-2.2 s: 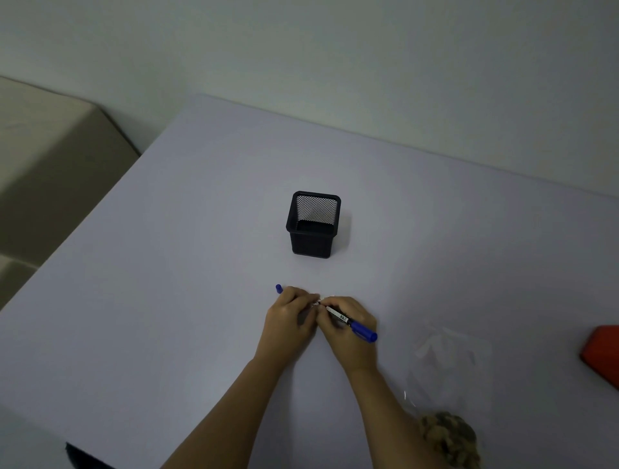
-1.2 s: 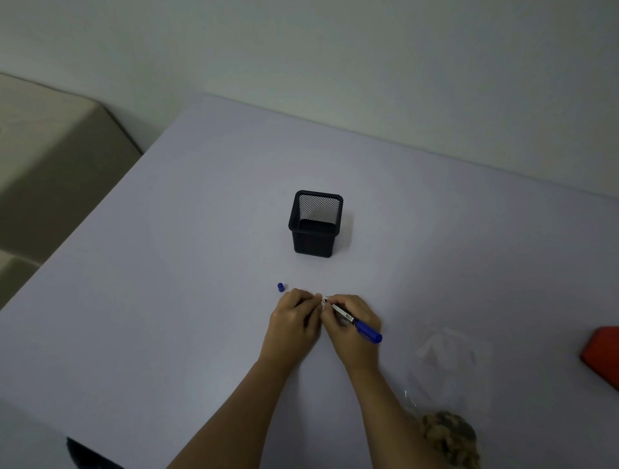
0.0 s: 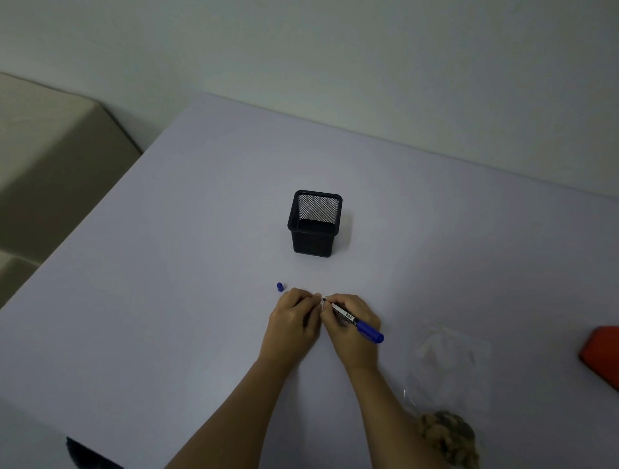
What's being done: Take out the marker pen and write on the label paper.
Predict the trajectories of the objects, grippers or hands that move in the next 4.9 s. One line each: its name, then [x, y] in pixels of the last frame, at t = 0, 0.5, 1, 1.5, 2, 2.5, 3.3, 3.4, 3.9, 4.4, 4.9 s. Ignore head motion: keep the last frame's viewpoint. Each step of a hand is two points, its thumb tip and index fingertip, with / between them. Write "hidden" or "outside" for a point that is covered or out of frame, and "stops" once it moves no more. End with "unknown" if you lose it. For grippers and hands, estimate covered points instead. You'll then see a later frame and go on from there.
blue marker pen: [353, 319] [354, 319] [360, 306] [345, 309] [350, 305] [355, 303] [355, 302] [355, 302] [357, 302] [423, 318] [458, 352]
left hand: [318, 305]/[319, 298] [319, 305]/[319, 299] [319, 305]/[319, 300] [318, 306]/[318, 301] [318, 304]/[319, 298] [318, 304]/[319, 298] [319, 304]/[319, 299] [319, 304]/[319, 299] [319, 304]/[319, 299] [317, 302]/[318, 292] [293, 292]/[285, 277]
right hand: [327, 302]/[325, 304] [328, 302]/[326, 301] [329, 296]/[331, 297] [320, 297]/[320, 298] [326, 295]/[326, 295] [331, 293]/[332, 292] [330, 293]/[331, 291] [330, 293]/[332, 291] [333, 291]/[333, 289] [383, 285]/[387, 286] [421, 316]/[420, 316]

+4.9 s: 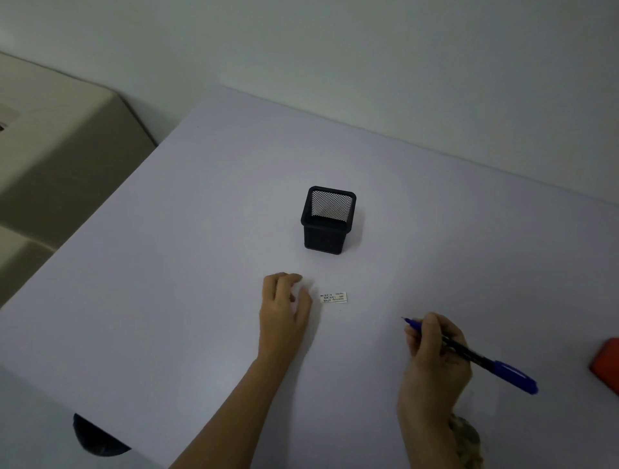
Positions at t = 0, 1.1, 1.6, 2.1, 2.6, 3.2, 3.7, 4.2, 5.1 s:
blue marker pen: [468, 355] [578, 433] outside [564, 447] [500, 380] [404, 206] [352, 188] [329, 204] [345, 209]
small blue pen cap: hidden [409, 347] [433, 383] [440, 406] [385, 360] [352, 214] [321, 198] hidden hidden
left hand: [303, 287]/[296, 272] [386, 342]/[404, 327] [417, 383]/[436, 367] [433, 421]/[447, 406] [364, 350]/[384, 349] [315, 239]/[280, 191] [331, 234]/[317, 183] [333, 234]/[320, 184] [292, 250]/[283, 222]
right hand: [432, 317]/[431, 317] [555, 411]/[499, 364] outside/[514, 397] [487, 392]/[486, 410] [446, 344]/[425, 344] [390, 201]/[387, 200] [352, 175]/[347, 184] [320, 200]/[329, 193] [381, 257]/[382, 251]

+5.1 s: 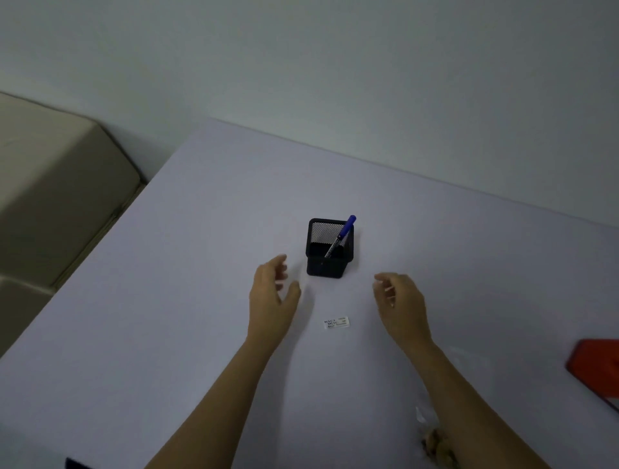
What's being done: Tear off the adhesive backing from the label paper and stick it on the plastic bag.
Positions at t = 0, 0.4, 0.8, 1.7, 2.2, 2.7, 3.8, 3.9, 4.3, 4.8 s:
small white printed label: [337, 323] [337, 323] [338, 328] [474, 401] [552, 433] [565, 441] [536, 444] [535, 446] [517, 443] [303, 356]
left hand: [295, 282]/[285, 255] [331, 334]/[325, 317] [329, 327]/[327, 325] [473, 361]/[478, 294] [498, 387]/[503, 358] [510, 396]/[532, 404] [488, 398]/[502, 403] [494, 401]/[503, 403] [476, 398]/[483, 396] [288, 345]/[295, 340]
right hand: [378, 282]/[377, 275] [346, 324]/[346, 306] [346, 328]/[345, 326] [486, 362]/[474, 344] [550, 408]/[549, 394] [539, 415]/[535, 398] [530, 414]/[520, 372] [529, 412]/[521, 371] [508, 404]/[511, 374] [373, 335]/[366, 329]

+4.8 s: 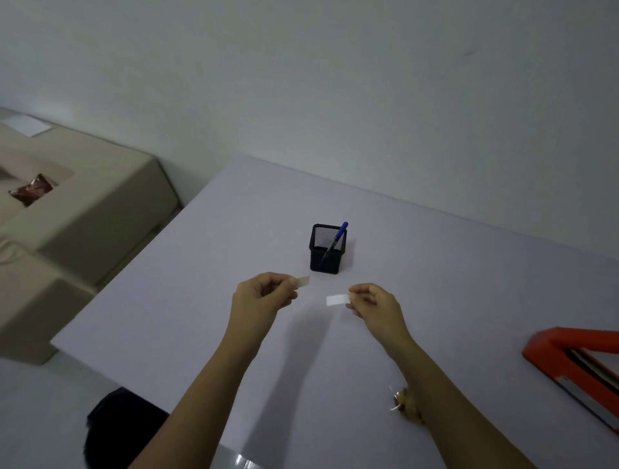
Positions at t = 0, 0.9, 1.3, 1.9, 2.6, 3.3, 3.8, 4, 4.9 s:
small white printed label: [301, 282] [301, 283] [390, 305] [471, 349] [428, 361] stops
white label backing strip: [339, 300] [318, 314] stops
left hand: [292, 279]/[297, 280] [303, 280]/[304, 284] [382, 310]/[392, 308] [452, 347]/[456, 336] [418, 355]/[418, 357] [413, 355]/[413, 354] [412, 356]/[413, 354] [413, 357]/[406, 347] [418, 371]/[420, 356]
right hand: [354, 296]/[349, 292] [332, 295]/[324, 290] [398, 321]/[389, 312] [481, 358]/[474, 357] [434, 366]/[432, 368] [433, 365]/[433, 367] [433, 365]/[434, 368] [433, 364]/[444, 361] [445, 389]/[436, 362]

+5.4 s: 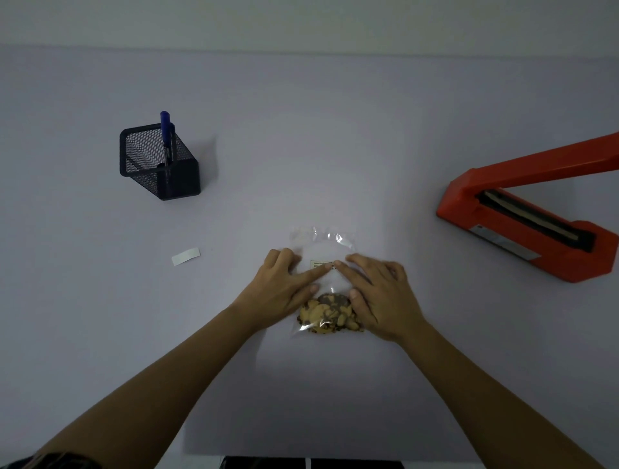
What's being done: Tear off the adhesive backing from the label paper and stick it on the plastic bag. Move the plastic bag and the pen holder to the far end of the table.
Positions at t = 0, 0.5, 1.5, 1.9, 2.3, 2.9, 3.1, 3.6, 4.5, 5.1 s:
small white printed label: [324, 264] [324, 264] [324, 264] [324, 264] [324, 264] [314, 267] [311, 270] [326, 177] [329, 70] [318, 60]
clear plastic bag of nuts: [327, 289] [327, 289] [327, 289] [327, 289] [327, 289] [322, 289] [319, 292] [328, 205] [328, 93] [321, 84]
left hand: [316, 281]/[323, 259] [314, 276]/[317, 256] [307, 273]/[307, 254] [306, 273]/[307, 254] [307, 275]/[308, 254] [300, 269]/[277, 255] [297, 294]/[269, 280] [302, 214]/[287, 197] [304, 95]/[297, 84] [191, 120]/[154, 92]
right hand: [352, 285]/[342, 260] [354, 284]/[341, 260] [355, 289]/[339, 256] [354, 289]/[339, 255] [354, 289]/[339, 259] [348, 284]/[365, 269] [343, 298]/[354, 288] [346, 218]/[355, 208] [342, 99]/[358, 94] [252, 149]/[264, 129]

